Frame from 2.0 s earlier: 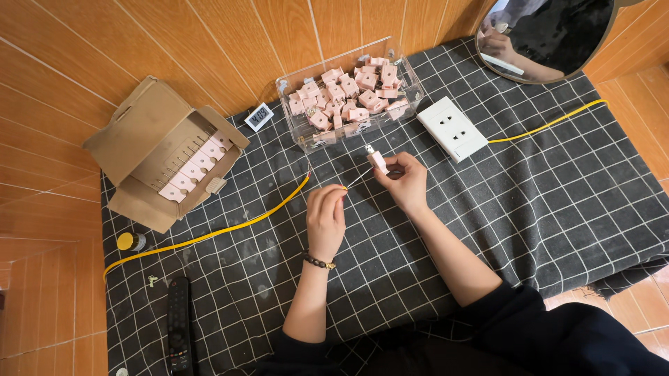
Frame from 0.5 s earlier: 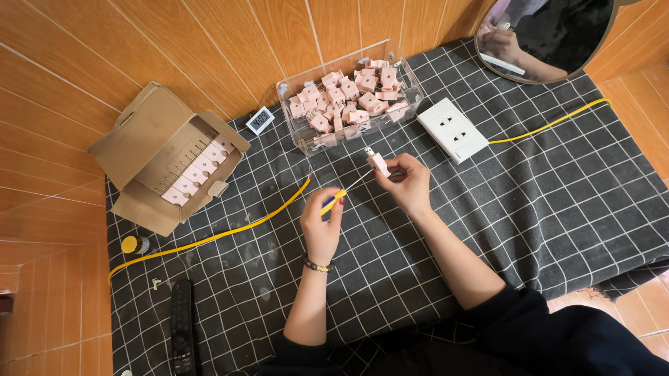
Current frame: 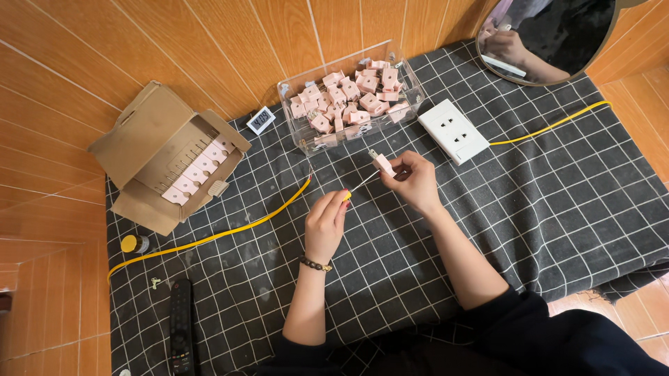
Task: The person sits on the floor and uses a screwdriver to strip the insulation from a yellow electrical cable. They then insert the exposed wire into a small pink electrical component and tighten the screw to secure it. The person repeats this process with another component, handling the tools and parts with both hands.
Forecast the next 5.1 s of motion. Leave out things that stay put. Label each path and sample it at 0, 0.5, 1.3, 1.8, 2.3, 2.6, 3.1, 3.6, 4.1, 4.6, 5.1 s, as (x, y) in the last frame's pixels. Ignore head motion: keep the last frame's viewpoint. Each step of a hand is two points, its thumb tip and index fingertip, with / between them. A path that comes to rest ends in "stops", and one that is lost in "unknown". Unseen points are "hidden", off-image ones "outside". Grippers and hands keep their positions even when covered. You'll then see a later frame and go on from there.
left hand: (347, 202)/(348, 191) (344, 199)/(352, 196) (351, 201)/(350, 190) (351, 202)/(351, 191) (353, 203)/(352, 193) (351, 203)/(352, 192) (352, 203)/(350, 193) (352, 203)/(350, 194) (352, 203)/(350, 195) (352, 203)/(350, 195) (340, 203)/(335, 197)

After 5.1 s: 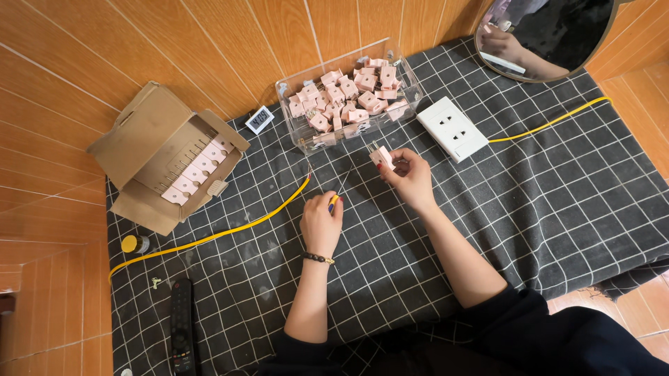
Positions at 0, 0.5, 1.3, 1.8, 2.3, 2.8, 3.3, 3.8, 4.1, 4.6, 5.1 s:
pink electrical plug: (383, 158) (340, 196) (196, 138) (197, 131) stops
pink electrical plug: hidden hidden hidden hidden hidden hidden (358, 196) (380, 160) (383, 155) (389, 164) (385, 164)
left hand: (339, 201)/(335, 195) (335, 206)/(330, 197) (199, 141)/(185, 134) (198, 141)/(185, 140) (304, 124)/(309, 119) (306, 92)/(306, 87) (352, 185)/(351, 179) (333, 203)/(335, 191) (337, 195)/(328, 189) (345, 198)/(340, 188) (343, 197)/(342, 187)
right hand: (378, 167)/(385, 159) (346, 208)/(341, 189) (354, 201)/(349, 189) (352, 201)/(348, 190) (354, 195)/(350, 188) (356, 192)/(351, 185) (359, 183)/(344, 192) (391, 159)/(371, 157) (396, 154)/(379, 151) (384, 173)/(376, 158) (390, 155)/(377, 158)

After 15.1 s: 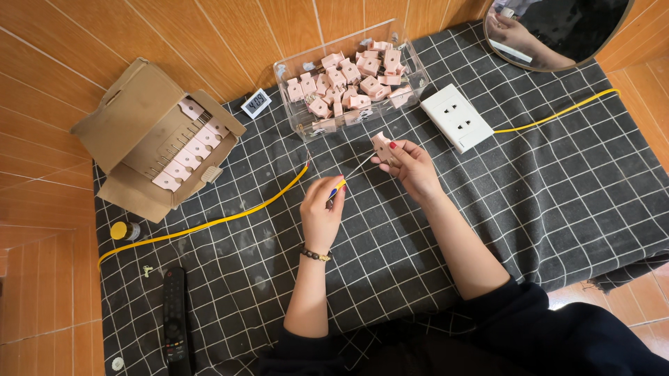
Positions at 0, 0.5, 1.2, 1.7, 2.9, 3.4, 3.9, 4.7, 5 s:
left hand: (342, 188)/(343, 175) (344, 189)/(343, 178) (343, 188)/(344, 171) (334, 185)/(341, 177) (333, 183)/(338, 171) (337, 186)/(340, 175) (345, 190)/(341, 171) (354, 195)/(350, 182) (352, 195)/(348, 181)

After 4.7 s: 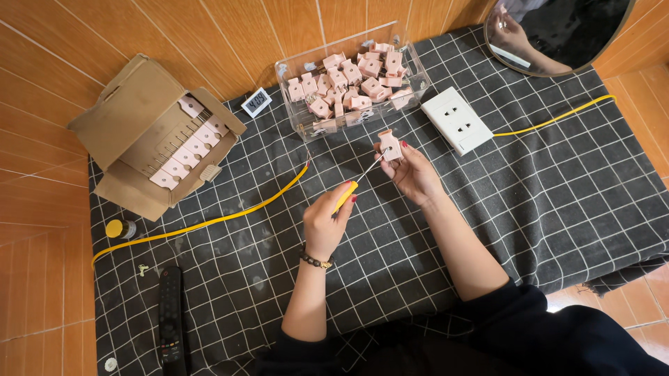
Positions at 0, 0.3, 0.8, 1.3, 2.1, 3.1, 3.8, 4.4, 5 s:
yellow and blue screwdriver: (355, 184) (354, 183) (348, 180) (346, 180) (345, 182) (345, 179) (342, 181) stops
left hand: (354, 196)/(351, 182) (352, 195)/(349, 181) (341, 189)/(344, 176) (338, 186)/(341, 175) (329, 184)/(341, 182) (340, 187)/(336, 168) (333, 184)/(338, 181) (336, 187)/(338, 176) (333, 184)/(339, 185)
right hand: (402, 140)/(384, 140) (399, 143)/(387, 142) (387, 152)/(388, 144) (385, 154)/(387, 145) (381, 156)/(384, 146) (385, 153)/(386, 144) (380, 156)/(382, 148) stops

